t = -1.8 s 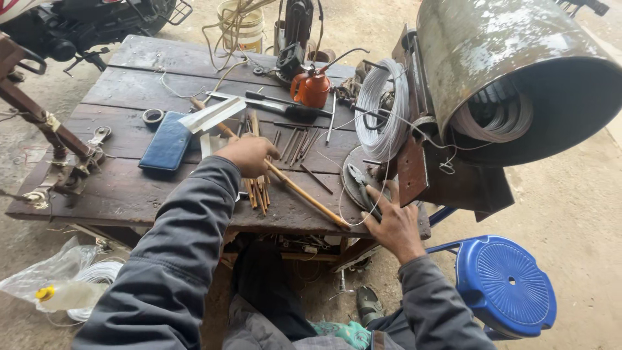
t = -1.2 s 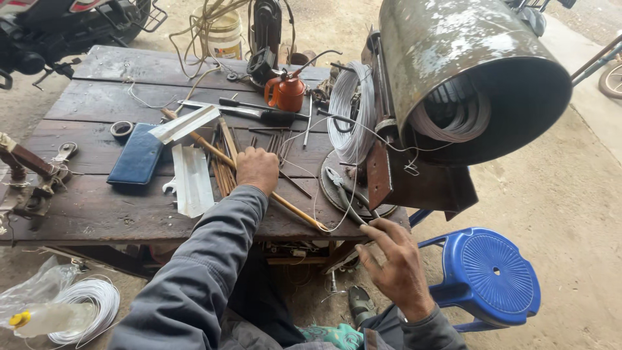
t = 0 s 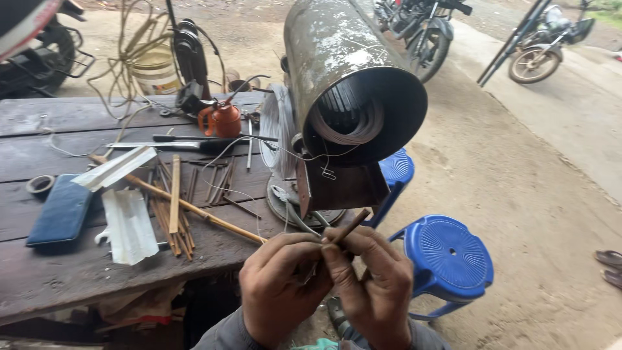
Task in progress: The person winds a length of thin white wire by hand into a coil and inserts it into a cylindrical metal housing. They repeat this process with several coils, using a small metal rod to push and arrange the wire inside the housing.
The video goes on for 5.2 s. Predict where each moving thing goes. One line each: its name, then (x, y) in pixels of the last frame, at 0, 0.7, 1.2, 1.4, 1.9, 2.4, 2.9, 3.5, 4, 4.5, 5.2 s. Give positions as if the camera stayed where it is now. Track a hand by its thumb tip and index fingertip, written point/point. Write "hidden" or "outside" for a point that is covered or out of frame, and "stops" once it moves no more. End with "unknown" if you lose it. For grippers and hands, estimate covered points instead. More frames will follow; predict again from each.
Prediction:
cylindrical metal housing on swivel stand: (352, 80) (342, 71) (324, 60) (324, 59) (320, 60) (311, 59) (311, 51) (353, 75) (370, 66) (360, 65) (368, 76)
thick looped white wire winding: (347, 122) (347, 122) (347, 122) (347, 122) (347, 122) (347, 122) (347, 122) (347, 122) (351, 135) (345, 151) (373, 118)
left hand: (336, 257)/(322, 244) (319, 111)/(325, 45) (325, 109)/(321, 34) (323, 111)/(323, 37) (326, 113)/(323, 36) (322, 110)/(323, 37) (328, 123)/(335, 45) (318, 129)/(308, 57) (312, 171)/(326, 133) (304, 172)/(311, 150) (274, 206)/(268, 176)
right hand: (328, 245)/(331, 229) (391, 143)/(386, 127) (396, 134)/(391, 131) (367, 112)/(367, 109) (379, 112)/(392, 122) (375, 113)/(381, 118) (372, 126)/(373, 129) (380, 170)/(397, 150) (357, 172)/(358, 148) (351, 179)/(347, 166) (401, 165)/(440, 144)

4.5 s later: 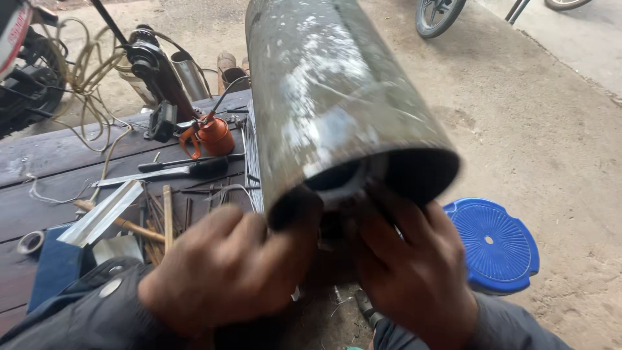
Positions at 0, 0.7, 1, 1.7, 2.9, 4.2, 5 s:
cylindrical metal housing on swivel stand: (340, 112) (358, 118) (340, 94) (303, 89) (313, 80) (303, 68) (297, 104)
thick looped white wire winding: (345, 185) (377, 131) (366, 135) (331, 146) (321, 154) (372, 195) (372, 195)
left hand: (288, 242)/(294, 210) outside/(211, 327) (145, 299)/(122, 274) (362, 282)/(335, 189) (280, 177)/(234, 137) (222, 221)/(202, 156) (211, 170)/(197, 97)
right hand: (352, 238)/(344, 223) (420, 187)/(470, 157) outside (366, 132)/(359, 133) (347, 166)/(337, 134) (499, 227)/(533, 172) (363, 313)/(372, 274)

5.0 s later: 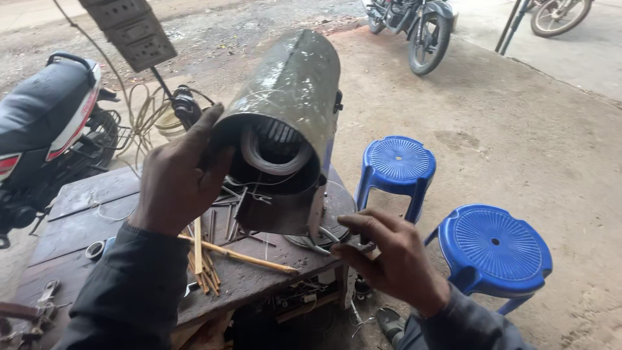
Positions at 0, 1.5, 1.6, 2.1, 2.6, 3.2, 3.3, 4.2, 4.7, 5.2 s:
cylindrical metal housing on swivel stand: (280, 112) (305, 114) (305, 114) (339, 121) (304, 131) (299, 116) (316, 132) stops
narrow folded white insulation sheet: hidden hidden hidden hidden (139, 227) (140, 223) (29, 229) (358, 332) (366, 297) (366, 143)
left hand: (226, 151)/(217, 106) (243, 197)/(252, 153) (259, 194)/(255, 129) (324, 130)/(323, 111) (156, 228)/(135, 217) (115, 227)/(112, 223) (85, 260)/(93, 258) outside/(370, 340) (342, 311)/(340, 280) outside/(374, 347)
right hand: (337, 250)/(341, 221) (355, 212)/(355, 183) (354, 213)/(355, 184) (385, 192)/(382, 167) (365, 208)/(366, 187) (388, 203)/(391, 186) (394, 247)/(400, 232) outside/(357, 318) (410, 308)/(403, 297) (414, 160)/(399, 152)

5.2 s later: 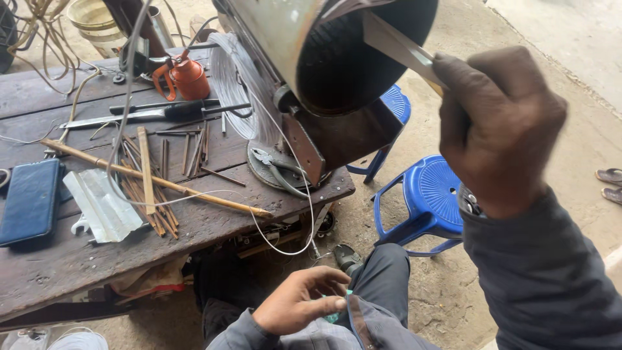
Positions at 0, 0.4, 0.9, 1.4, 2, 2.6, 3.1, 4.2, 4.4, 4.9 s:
narrow folded white insulation sheet: (403, 51) (406, 61) (391, 59) (373, 56) (358, 43) (349, 40) (342, 38) stops
wide folded white insulation sheet: (103, 205) (103, 205) (103, 205) (103, 205) (103, 205) (99, 203) (93, 208) (314, 241) (329, 234) (358, 204)
left hand: (342, 305)/(349, 285) (326, 289)/(331, 278) (324, 294)/(332, 284) (323, 292)/(330, 284) (312, 288)/(318, 278) (121, 223)/(93, 221) (93, 232)/(60, 216) (288, 276)/(278, 259) (335, 300)/(331, 286) (266, 262)/(273, 246)
right hand: (456, 84)/(443, 69) (457, 89)/(448, 73) (439, 86)/(439, 70) (427, 95)/(414, 72) (393, 77)/(378, 65) (362, 93)/(369, 93) (315, 262)/(316, 246) (336, 272)/(322, 231) (324, 259)/(322, 234) (381, 230)/(371, 198)

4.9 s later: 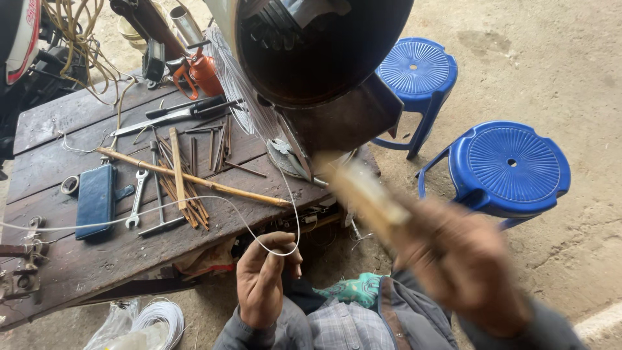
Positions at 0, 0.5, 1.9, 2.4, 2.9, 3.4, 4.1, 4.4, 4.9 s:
cylindrical metal housing on swivel stand: (313, 41) (313, 41) (313, 41) outside outside outside outside outside outside
wide folded white insulation sheet: (364, 196) (315, 71) hidden hidden hidden hidden hidden hidden hidden
coil of thin white wire: (243, 92) (243, 92) (243, 92) (244, 89) (252, 103) (248, 98) (231, 108) (203, 123) (203, 208)
left hand: (286, 254)/(294, 237) (316, 269)/(319, 254) (209, 213)/(209, 207) (241, 56)/(218, 28) (240, 71)/(230, 48) (234, 47)/(212, 42) (231, 80)/(231, 67) (219, 100)/(220, 83) (184, 194)/(182, 169)
right hand: (392, 225)/(378, 190) (358, 87)/(342, 49) (313, 33)/(311, 8) (414, 72)/(423, 49) (349, 158)/(362, 125) (319, 110)/(310, 127) (315, 112)/(307, 120) (322, 111)/(311, 119) (323, 135)/(324, 124)

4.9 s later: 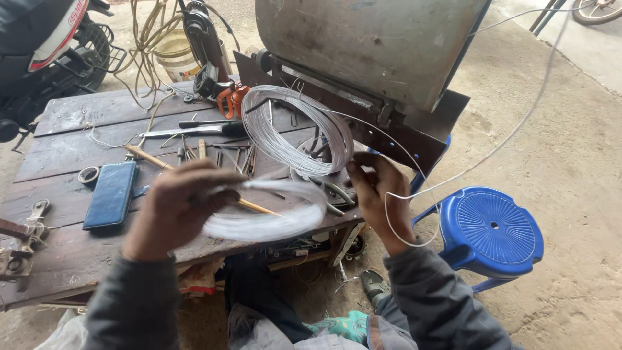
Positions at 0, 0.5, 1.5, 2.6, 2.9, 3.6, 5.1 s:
coil of thin white wire: (262, 210) (336, 277) (284, 323) (413, 309) (427, 300) (430, 304) (486, 330)
left hand: (238, 197)/(244, 175) (312, 298)/(327, 275) (227, 205)/(258, 197) (301, 208)/(293, 203) (340, 289)/(357, 242) outside/(408, 328) (431, 222)/(434, 179)
right hand: (353, 170)/(354, 162) (348, 311)/(320, 238) (319, 267)/(333, 266) (435, 282)/(443, 283) (500, 269)/(505, 267) (457, 228)/(472, 221) (525, 295)/(514, 278)

